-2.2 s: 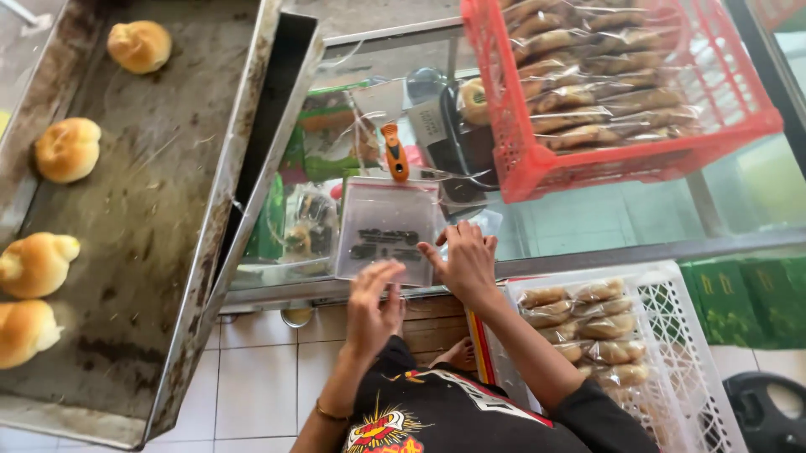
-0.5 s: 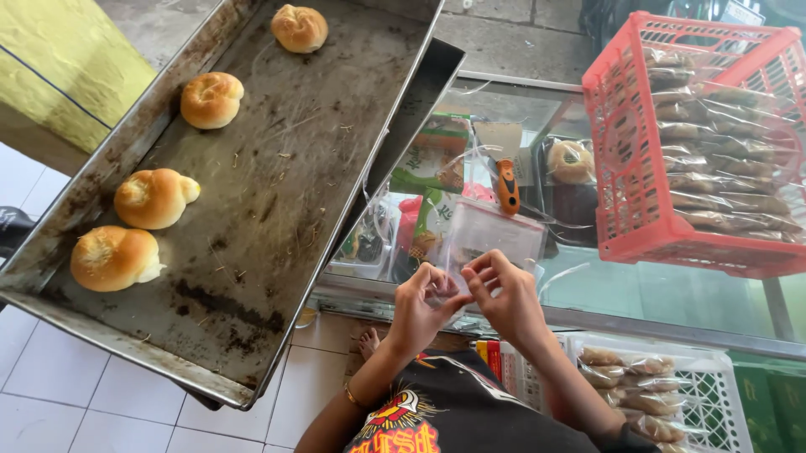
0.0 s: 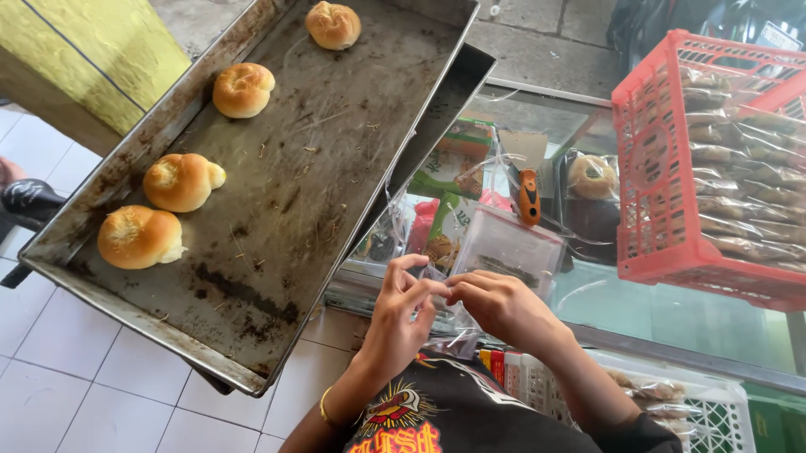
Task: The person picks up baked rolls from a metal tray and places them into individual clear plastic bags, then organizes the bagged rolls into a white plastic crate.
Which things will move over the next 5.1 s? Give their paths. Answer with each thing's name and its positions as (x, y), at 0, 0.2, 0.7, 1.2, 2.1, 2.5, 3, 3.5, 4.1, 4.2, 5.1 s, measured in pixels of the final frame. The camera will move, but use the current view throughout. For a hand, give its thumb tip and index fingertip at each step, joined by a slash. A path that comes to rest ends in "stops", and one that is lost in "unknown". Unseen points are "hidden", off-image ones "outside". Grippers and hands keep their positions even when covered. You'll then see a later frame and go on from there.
golden baked roll: (181, 181) (181, 181) (181, 181) (181, 181) (123, 126) (268, 231) (434, 256) (507, 277) (552, 359) (565, 355) (550, 308)
clear plastic bag: (450, 315) (425, 317) (307, 260) (170, 199) (168, 254) (234, 252) (413, 263) (513, 292) (570, 380) (575, 369) (570, 307)
left hand: (430, 298)/(443, 290) (397, 316)/(418, 294) (317, 287)/(321, 258) (181, 230)/(162, 186) (121, 264)/(118, 226) (217, 241)/(237, 211) (386, 238)/(417, 213) (486, 263)/(513, 245) (597, 327)/(626, 353) (606, 309)/(639, 333) (536, 264)/(554, 251)
right hand: (465, 304)/(454, 297) (458, 301)/(437, 290) (353, 288)/(351, 263) (209, 197)/(181, 148) (122, 160)/(126, 80) (283, 272)/(290, 208) (427, 288)/(432, 239) (509, 307)/(526, 269) (571, 374)/(570, 312) (569, 368)/(568, 326) (624, 308)/(601, 301)

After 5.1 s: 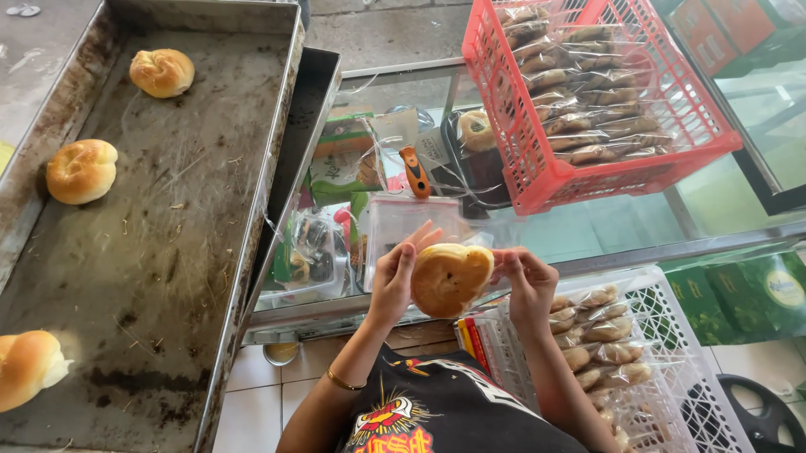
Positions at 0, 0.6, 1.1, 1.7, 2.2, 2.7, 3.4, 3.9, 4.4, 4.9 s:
golden baked roll: (450, 278) (443, 288) (450, 313) (450, 318) (445, 319) (441, 314) (424, 291) (425, 289) (420, 290) (417, 291)
clear plastic bag: (450, 274) (446, 282) (451, 307) (451, 310) (447, 313) (443, 312) (426, 291) (427, 288) (423, 288) (419, 289)
left hand: (412, 246)/(431, 226) (418, 249)/(429, 229) (444, 274)/(455, 249) (443, 281)/(456, 246) (436, 283)/(453, 250) (428, 273)/(438, 250) (395, 246)/(403, 224) (395, 245)/(414, 242) (381, 252)/(383, 259) (396, 266)/(385, 262)
right hand: (507, 254)/(491, 254) (486, 257)/(509, 228) (455, 259)/(465, 245) (464, 257)/(465, 247) (457, 256)/(458, 252) (497, 228)/(492, 229) (478, 271)/(461, 253) (475, 262)/(461, 249) (474, 259)/(476, 276) (451, 270)/(441, 251)

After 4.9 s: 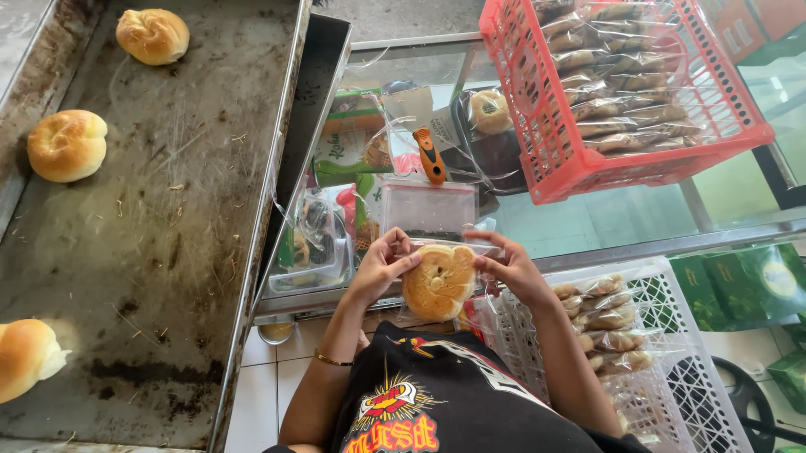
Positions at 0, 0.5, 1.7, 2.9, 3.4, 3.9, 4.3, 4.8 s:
golden baked roll: (438, 281) (515, 148) (451, 160) stops
golden baked roll: (25, 359) (25, 359) (25, 359) (25, 359) (25, 359) (46, 353) outside (245, 406)
clear plastic bag: (440, 278) (515, 150) (451, 160) stops
clear plastic bag: hidden (429, 232) (432, 248) (276, 341) (25, 419) (97, 421) (106, 407) (159, 344)
left hand: (418, 254)/(406, 249) (409, 248)/(410, 228) (408, 273)/(398, 214) (306, 385)/(271, 338) outside outside outside (132, 414)/(74, 380)
right hand: (477, 260)/(465, 240) (501, 201)/(514, 172) (514, 237)/(498, 245) (300, 326)/(293, 315) outside (27, 369)/(55, 330) outside (221, 374)/(221, 349)

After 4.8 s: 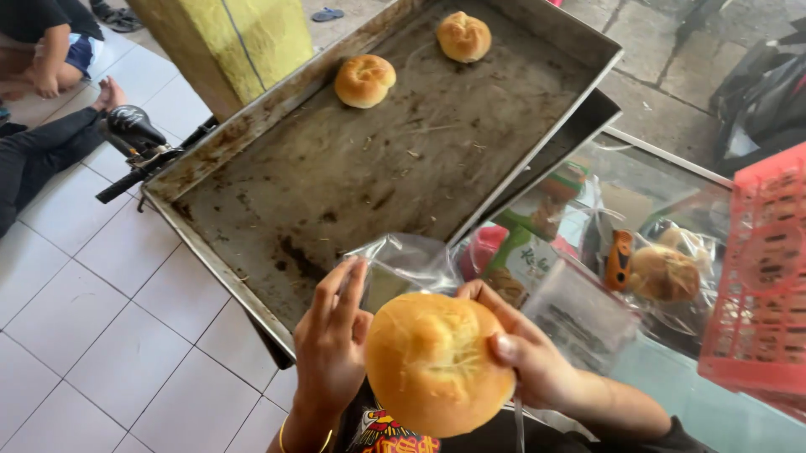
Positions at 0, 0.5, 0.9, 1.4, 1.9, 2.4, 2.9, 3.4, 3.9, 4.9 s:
golden baked roll: (440, 364) (547, 287) (579, 298) (581, 316) (576, 321) (574, 349) (558, 338) (557, 363) (554, 359) (537, 340)
clear plastic bag: (403, 268) (514, 257) (579, 294) (579, 318) (580, 327) (571, 346) (557, 334) (557, 353) (555, 353) (540, 337)
left hand: (356, 307)/(360, 258) (518, 323)/(546, 277) (557, 336)/(606, 290) (560, 324)/(597, 275) (556, 323)/(593, 274) (531, 302)/(566, 293) (540, 276)/(559, 268) (564, 309)/(572, 291) (552, 302)/(560, 283) (523, 280)/(537, 277)
right hand: (507, 339)/(462, 308) (587, 318)/(578, 289) (584, 329)/(573, 307) (768, 442)/(789, 443) (599, 404)/(595, 374) (633, 353)/(640, 354) (637, 340)/(632, 337) (578, 303)/(589, 291) (713, 293)/(704, 289) (599, 330)/(588, 310)

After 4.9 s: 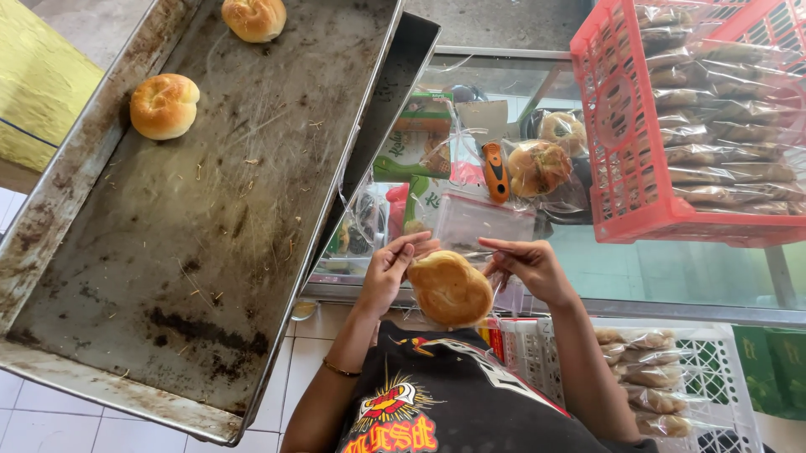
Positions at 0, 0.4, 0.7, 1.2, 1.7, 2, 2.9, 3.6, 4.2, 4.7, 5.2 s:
golden baked roll: (450, 289) (450, 289) (449, 287) (466, 265) (574, 169) stops
clear plastic bag: (452, 286) (451, 286) (451, 285) (467, 265) (573, 170) stops
clear plastic bag: hidden hidden hidden hidden (483, 250) (483, 250) (493, 296) (445, 308) (397, 315) (327, 309) (366, 340)
left hand: (411, 243)/(426, 232) (406, 253)/(416, 253) (399, 248)/(405, 256) (415, 249)/(419, 230) (450, 271)/(454, 249) (456, 273)/(459, 250) (454, 292)/(461, 256) (435, 298)/(419, 290) (400, 336)/(380, 292) (315, 320)/(308, 301) (332, 344)/(333, 312)
right hand: (498, 256)/(483, 241) (497, 260)/(486, 260) (497, 255)/(502, 268) (516, 253)/(503, 238) (539, 236)/(555, 232) (531, 251)/(544, 257) (553, 287)/(536, 286) (495, 301)/(475, 283) (425, 303)/(391, 293) (382, 306)/(335, 284) (232, 135)/(234, 126)

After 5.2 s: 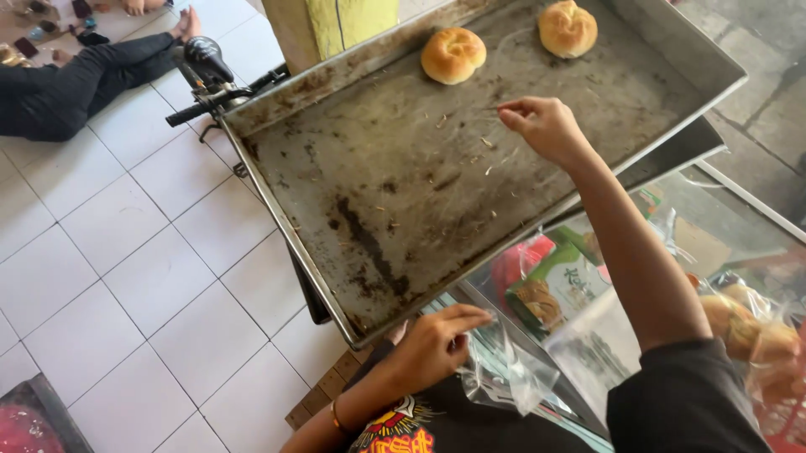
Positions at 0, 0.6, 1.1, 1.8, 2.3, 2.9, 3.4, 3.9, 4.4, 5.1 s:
golden baked roll: (453, 55) (448, 62) (476, 140) (642, 425) (698, 406) (691, 365) (708, 388) (678, 401) (669, 402) (635, 388)
clear plastic bag: (506, 366) (497, 349) (522, 363) (631, 335) (668, 351) (663, 344) (678, 384) (655, 389) (653, 388) (624, 380)
left hand: (464, 341)/(490, 318) (463, 347)/(491, 327) (478, 343)/(509, 329) (589, 349)/(617, 313) (632, 390)/(680, 374) (655, 437)/(706, 434) (654, 378)/(695, 356) (682, 397)/(726, 352) (646, 363)/(656, 336) (605, 314)/(622, 320)
right hand: (504, 114)/(504, 107) (466, 49)/(485, 47) (476, 169)/(493, 123) outside/(636, 393) (692, 438)/(659, 413) (648, 404)/(646, 420) (694, 424)/(724, 422) (724, 426)/(709, 431) (704, 393)/(686, 384) (681, 401)/(679, 406)

